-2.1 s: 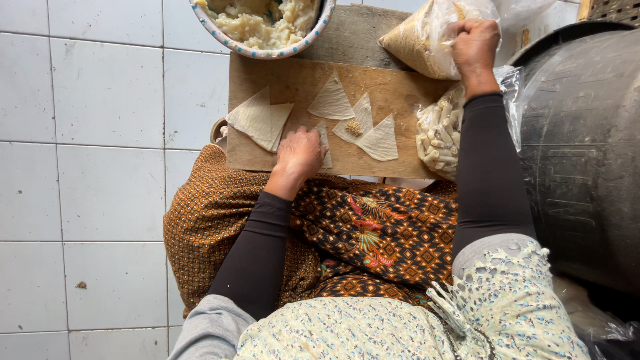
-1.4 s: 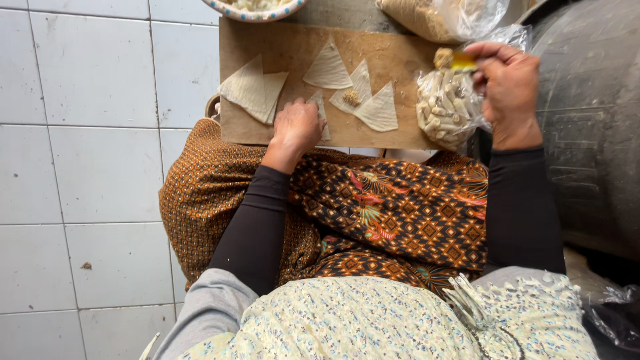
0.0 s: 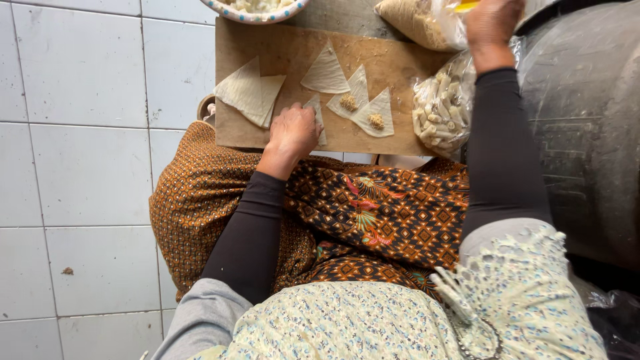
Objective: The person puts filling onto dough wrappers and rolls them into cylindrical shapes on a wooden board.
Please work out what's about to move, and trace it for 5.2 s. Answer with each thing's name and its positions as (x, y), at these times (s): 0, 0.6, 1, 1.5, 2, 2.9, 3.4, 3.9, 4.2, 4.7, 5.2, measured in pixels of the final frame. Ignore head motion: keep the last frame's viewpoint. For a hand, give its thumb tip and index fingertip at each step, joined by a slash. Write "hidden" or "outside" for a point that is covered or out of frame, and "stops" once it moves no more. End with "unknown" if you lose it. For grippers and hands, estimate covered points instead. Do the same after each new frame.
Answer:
small yellow spoon: hidden (477, 4) (443, 27) (339, 72) (391, 31) (470, 6) (475, 6) (481, 5) (481, 21) (333, 115) (404, 63)
left hand: (321, 125)/(309, 118) (319, 126)/(308, 118) (320, 126)/(308, 117) (319, 125)/(307, 116) (319, 124)/(308, 114) (318, 124)/(308, 115) (318, 125)/(307, 116) (318, 124)/(307, 115) (310, 123)/(298, 116) (291, 121)/(289, 120) (289, 122)/(291, 118)

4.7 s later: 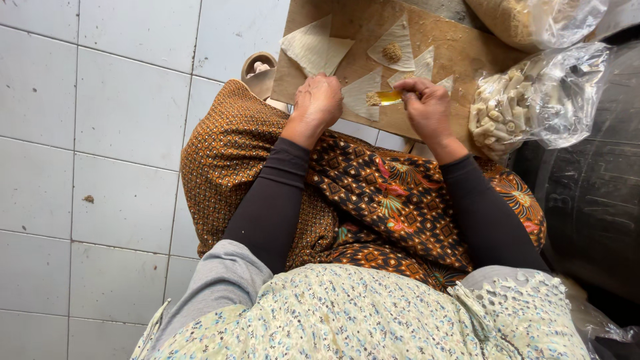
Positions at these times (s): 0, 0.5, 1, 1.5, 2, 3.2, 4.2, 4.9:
small yellow spoon: (387, 97) (473, 57) (558, 16) (548, 25) stops
left hand: (336, 96)/(333, 93) (333, 96)/(335, 92) (335, 93)/(337, 87) (342, 94)/(345, 88) (353, 86)/(355, 79) (360, 101)/(362, 92) (357, 100)/(356, 96) (361, 105)/(361, 105)
right hand: (405, 89)/(397, 86) (371, 105)/(364, 92) (599, 16)/(589, 18) (518, 54)/(538, 39) (375, 115)/(380, 115) (365, 121)/(364, 107) (368, 107)/(369, 103) (376, 119)/(373, 107)

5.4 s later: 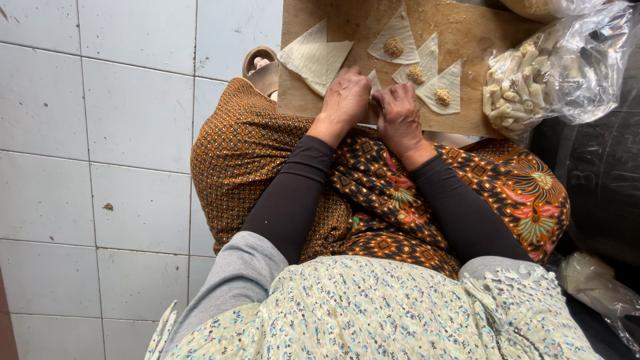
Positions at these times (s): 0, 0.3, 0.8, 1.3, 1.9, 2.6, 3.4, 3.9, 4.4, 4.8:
left hand: (363, 92)/(363, 91) (368, 99)/(369, 89) (366, 92)/(367, 69) (375, 79)/(373, 71) (404, 91)/(393, 84) (424, 97)/(419, 96) (425, 98)/(436, 84) (429, 108)/(430, 100) (422, 100)/(423, 95) (421, 106)/(423, 100)
right hand: (379, 101)/(377, 96) (376, 115)/(380, 89) (371, 106)/(380, 73) (378, 86)/(383, 75) (572, 83)/(563, 84) (440, 107)/(449, 106) (445, 102)/(443, 99) (436, 114)/(437, 106) (436, 102)/(442, 102) (435, 108)/(437, 104)

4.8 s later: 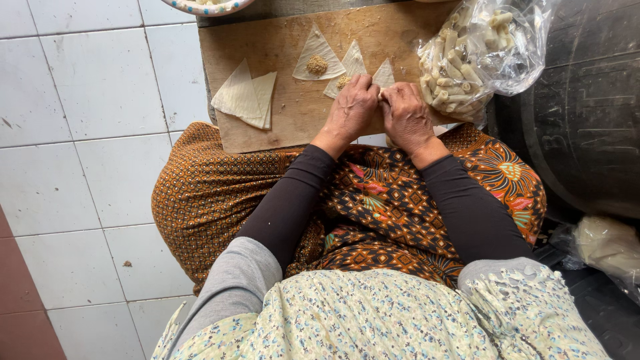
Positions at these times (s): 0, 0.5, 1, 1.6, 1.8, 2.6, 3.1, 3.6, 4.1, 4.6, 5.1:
triangular dough wrapper: (383, 80) (383, 95) (383, 94) (383, 91) (385, 85) hidden hidden hidden hidden hidden hidden
left hand: (374, 103)/(373, 98) (383, 107)/(371, 103) (373, 112)/(374, 106) (375, 120)/(377, 91) (377, 110)/(378, 79) (329, 85)/(321, 81) (345, 86)/(338, 87) (348, 78)/(345, 66) (348, 83)/(348, 68) (353, 87)/(352, 83) (345, 84)/(346, 79)
right hand: (385, 102)/(385, 98) (387, 105)/(391, 102) (391, 109)/(389, 105) (386, 118)/(390, 89) (385, 116)/(390, 86) (443, 55)/(442, 57) (385, 89)/(394, 89) (366, 90)/(374, 85) (367, 95)/(360, 87) (368, 82)/(369, 79) (360, 90)/(359, 81)

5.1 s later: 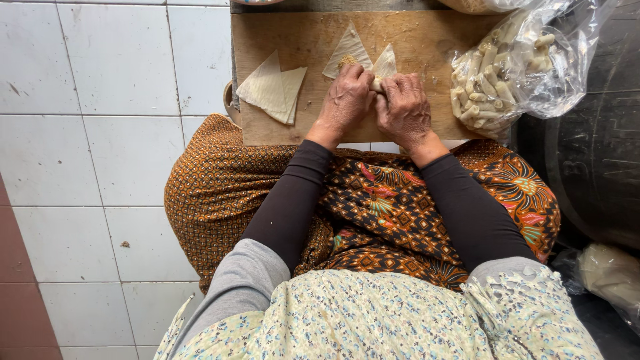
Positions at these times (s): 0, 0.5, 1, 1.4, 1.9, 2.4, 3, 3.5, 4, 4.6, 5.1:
triangular dough wrapper: (383, 73) (377, 101) (375, 100) (376, 93) (377, 82) (400, 89) hidden hidden hidden hidden hidden
left hand: (366, 87)/(368, 82) (374, 108)/(365, 106) (362, 113)/(366, 109) (368, 113)/(371, 103) (372, 104)/(373, 81) (378, 81)/(378, 79) (332, 66)/(321, 62) (332, 64)/(326, 54) (337, 65)/(332, 55) (347, 61)/(342, 47) (343, 60)/(346, 60)
right hand: (382, 94)/(383, 85) (381, 110)/(387, 107) (382, 113)/(383, 107) (388, 111)/(381, 98) (377, 106)/(382, 79) (401, 95)/(410, 90) (381, 75)/(392, 70) (369, 72)/(371, 68) (369, 68)/(371, 55) (371, 65)/(365, 54) (357, 74)/(352, 65)

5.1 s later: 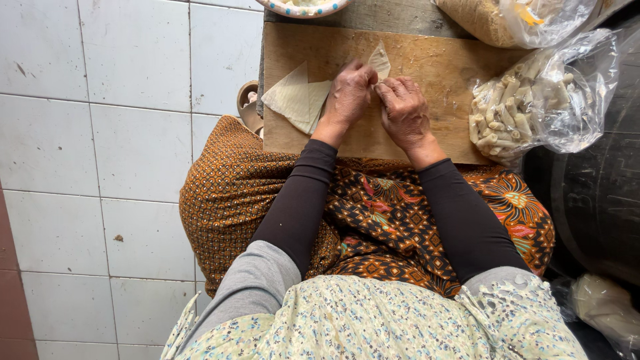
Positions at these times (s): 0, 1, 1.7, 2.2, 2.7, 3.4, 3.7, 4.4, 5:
triangular dough wrapper: (378, 68) (374, 67) (373, 112) (371, 113) (372, 109) (378, 92) (551, 43) hidden hidden
clear plastic bag of rolls: (537, 102) (537, 102) (537, 102) (537, 102) (537, 102) (537, 102) (537, 102) (522, 110) (532, 109)
left hand: (366, 78)/(370, 78) (363, 83)/(366, 78) (370, 117)/(364, 115) (360, 117)/(361, 116) (361, 128)/(364, 105) (351, 95)/(357, 73) (297, 84)/(295, 71) (302, 98)/(293, 87) (304, 100)/(294, 89)
right hand: (381, 93)/(378, 84) (376, 86)/(376, 79) (377, 121)/(383, 119) (379, 120)/(378, 116) (375, 127)/(379, 103) (378, 97)/(386, 89) (522, 65)/(524, 68) (541, 131)/(594, 101) (636, 69)/(627, 68)

